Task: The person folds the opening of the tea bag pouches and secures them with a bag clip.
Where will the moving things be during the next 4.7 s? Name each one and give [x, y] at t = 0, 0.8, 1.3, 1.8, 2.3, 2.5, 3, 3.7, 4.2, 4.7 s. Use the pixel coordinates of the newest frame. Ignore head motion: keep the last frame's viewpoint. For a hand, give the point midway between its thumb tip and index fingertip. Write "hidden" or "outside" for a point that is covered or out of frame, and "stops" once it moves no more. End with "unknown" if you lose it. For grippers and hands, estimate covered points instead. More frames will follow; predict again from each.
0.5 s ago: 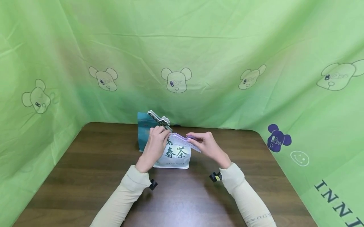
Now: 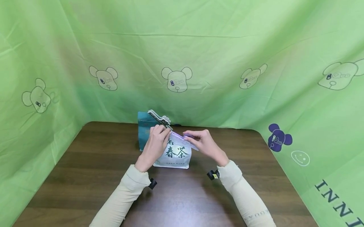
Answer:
white tea pouch with green characters: [173, 153] [173, 152] [173, 152] [172, 152] [173, 152] [173, 152] [172, 152] [174, 153] [192, 149] [194, 139]
purple bag clip: [183, 137] [179, 135] [177, 133] [176, 132] [177, 132] [177, 133] [177, 134] [176, 136] [196, 130] [199, 121]
left hand: [181, 133] [175, 130] [174, 128] [174, 127] [174, 127] [174, 127] [176, 129] [182, 134] [201, 128] [206, 119]
right hand: [194, 137] [191, 135] [188, 132] [187, 132] [188, 132] [188, 133] [188, 133] [185, 137] [205, 132] [208, 123]

